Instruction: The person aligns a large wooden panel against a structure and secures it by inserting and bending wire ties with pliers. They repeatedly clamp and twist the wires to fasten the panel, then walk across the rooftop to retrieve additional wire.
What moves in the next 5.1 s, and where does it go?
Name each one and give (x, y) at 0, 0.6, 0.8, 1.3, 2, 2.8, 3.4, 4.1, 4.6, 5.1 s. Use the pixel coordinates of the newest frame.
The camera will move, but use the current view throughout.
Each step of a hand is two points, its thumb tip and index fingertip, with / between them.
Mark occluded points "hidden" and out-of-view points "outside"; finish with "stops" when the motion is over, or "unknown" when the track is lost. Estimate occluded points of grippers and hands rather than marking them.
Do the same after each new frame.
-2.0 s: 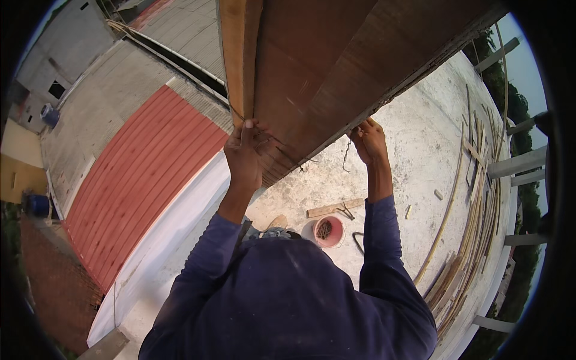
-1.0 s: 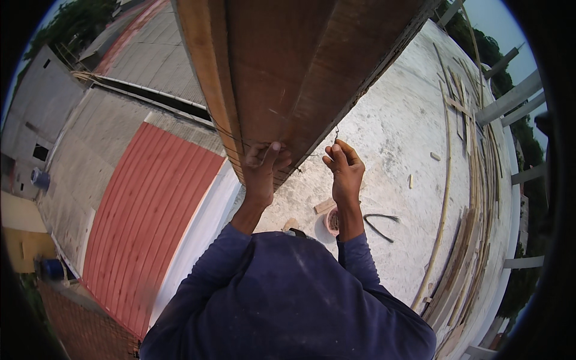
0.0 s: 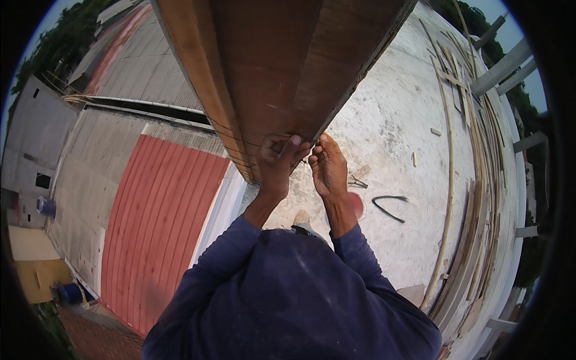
thin tie wire: (311, 148) (312, 145) (312, 146) (312, 146) (350, 114) (311, 147) (265, 132) (268, 139) (270, 119) (248, 93)
left hand: (296, 139)/(290, 139) (295, 140)/(290, 139) (295, 140)/(288, 140) (298, 138)/(290, 138) (250, 174)/(249, 172) (294, 138)/(287, 138) (296, 141)/(289, 142) (303, 135)/(294, 135) (312, 134)/(306, 139) (219, 62)/(226, 67)
right hand: (326, 138)/(321, 133) (329, 139)/(327, 135) (326, 141)/(328, 137) (322, 140)/(329, 135) (358, 153)/(353, 146) (322, 145)/(317, 141) (324, 145)/(321, 140) (336, 139)/(325, 141) (340, 139)/(338, 141) (348, 137)/(349, 141)

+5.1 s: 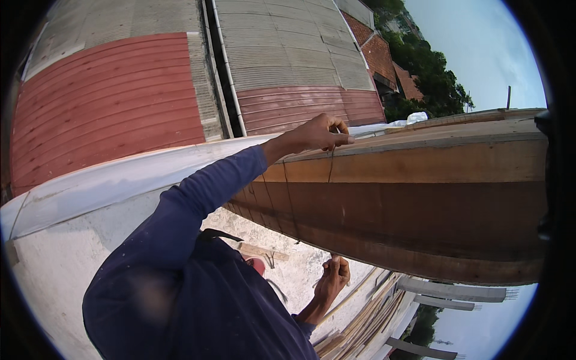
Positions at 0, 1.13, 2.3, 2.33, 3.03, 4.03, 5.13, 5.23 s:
thin tie wire: (330, 169) (302, 173) (291, 193) (291, 193) (279, 182) (287, 207) (307, 236) (306, 236)
left hand: (353, 139)/(345, 140) (334, 144)/(321, 143) (367, 141)/(364, 141) (367, 141)/(364, 141) (353, 143)/(356, 144) (295, 103)/(298, 103) (309, 215)/(306, 212) (309, 217)/(307, 214)
right hand: (338, 256)/(334, 258) (341, 262)/(339, 261) (332, 269)/(332, 270) (333, 268)/(332, 270) (323, 258)/(318, 260) (317, 243)/(319, 232) stops

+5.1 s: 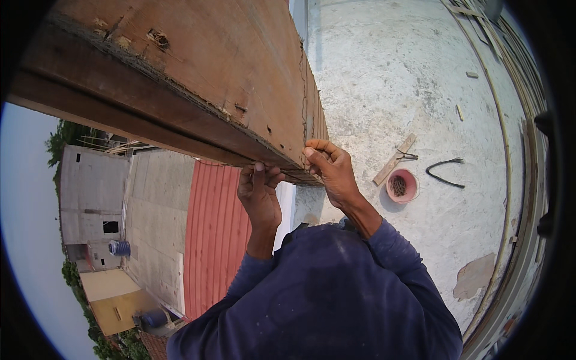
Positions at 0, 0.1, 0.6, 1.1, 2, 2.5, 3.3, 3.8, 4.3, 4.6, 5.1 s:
thin tie wire: (292, 167) (293, 168) (293, 160) (294, 159) (278, 156) (274, 157) (272, 157) (277, 162) (273, 164) (273, 162) (269, 159)
left hand: (258, 167)/(260, 164) (261, 166)/(263, 164) (272, 166)/(269, 161) (284, 162)/(272, 158) (289, 159)/(277, 158) (290, 159)/(277, 157) (290, 158)/(321, 156) (305, 161)/(323, 154) (307, 161)/(323, 157) (305, 164)/(319, 159) (317, 164)/(323, 155)
right hand: (306, 152)/(305, 146) (305, 152)/(303, 147) (310, 149)/(301, 146) (314, 153)/(309, 146) (320, 158)/(325, 151) (311, 160)/(326, 153) (312, 175)/(325, 161) (317, 176)/(325, 163) (311, 183)/(311, 172) (301, 172)/(297, 164) (303, 166)/(298, 158)

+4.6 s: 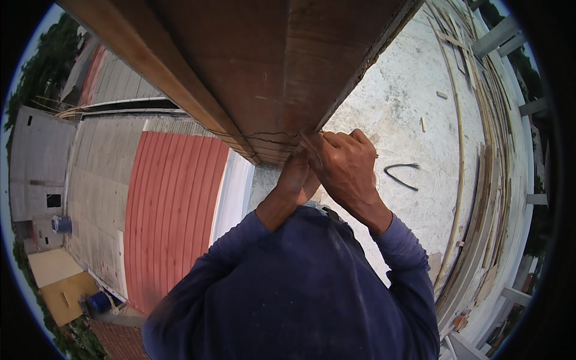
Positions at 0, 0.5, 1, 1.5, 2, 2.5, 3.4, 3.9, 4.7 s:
thin tie wire: (279, 133) (271, 130) (278, 134) (279, 127) (279, 128) (280, 128) (282, 127) (274, 127) (249, 119)
left hand: (312, 141)/(324, 139) (319, 144)/(326, 136) (322, 137)/(329, 134) (322, 136)/(326, 140) (320, 136)/(322, 143) (319, 135)/(321, 145) (316, 136)/(328, 138) (296, 146)/(303, 156) (219, 97)/(223, 100)
right hand: (314, 148)/(313, 139) (316, 142)/(313, 134) (330, 147)/(321, 135) (336, 133)/(334, 127) (334, 131)/(345, 121) (335, 135)/(339, 126) (326, 136)/(329, 129) (326, 135)/(328, 126) (351, 127)/(353, 123)

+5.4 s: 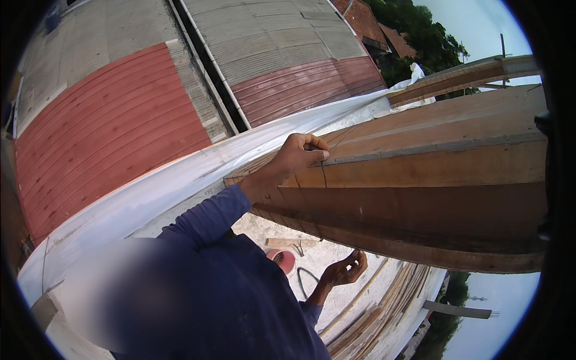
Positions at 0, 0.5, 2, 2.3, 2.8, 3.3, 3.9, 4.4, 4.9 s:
thin tie wire: (325, 180) (330, 188) (339, 221) (325, 219) (321, 211) (344, 204) (383, 137) (379, 146) (340, 207)
left hand: (329, 154)/(327, 150) (329, 160)/(329, 157) (381, 126)/(375, 125) (375, 125)/(373, 126) (383, 121)/(374, 116) (363, 141)/(354, 143) (372, 153)/(370, 146) (361, 164)/(363, 149) (336, 167)/(338, 150)
right hand: (356, 253)/(360, 252) (360, 257)/(360, 256) (363, 271)/(361, 273) (361, 272)/(358, 273) (360, 270)/(357, 270) (365, 268)/(363, 268) (373, 268)/(371, 268) (374, 269)/(373, 268) (365, 265)/(363, 261)

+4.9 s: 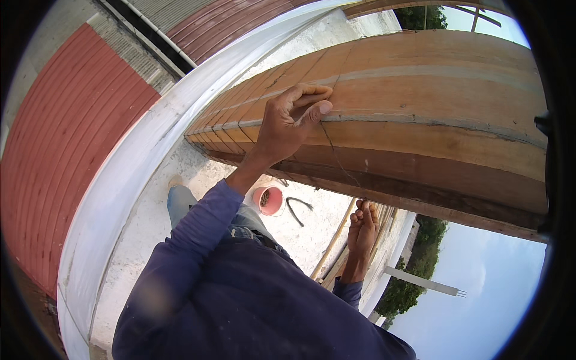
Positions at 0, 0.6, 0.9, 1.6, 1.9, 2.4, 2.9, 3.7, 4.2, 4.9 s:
thin tie wire: (335, 153) (307, 168) (305, 168) (322, 180) (327, 140) hidden hidden (324, 150) (322, 178) (314, 182)
long metal pincer pliers: hidden (283, 180) (283, 180) (283, 180) (283, 180) (283, 180) (272, 181) (327, 206) (332, 212) (338, 212)
left hand: (332, 115)/(325, 88) (321, 131)/(300, 86) (313, 119)/(286, 74) (327, 157)/(318, 142) (322, 157)/(318, 138) (262, 132)/(234, 101) (301, 122)/(268, 87) (306, 160)/(305, 141) (318, 158)/(317, 159) (315, 157)/(313, 150)
right hand: (368, 206)/(366, 202) (350, 190)/(345, 186) (341, 184)/(335, 179) (341, 182)/(337, 179) (335, 195)/(345, 181) (282, 180)/(274, 183) (268, 175)/(264, 178) (323, 220)/(317, 205) (333, 229)/(317, 209) (343, 226)/(321, 213)

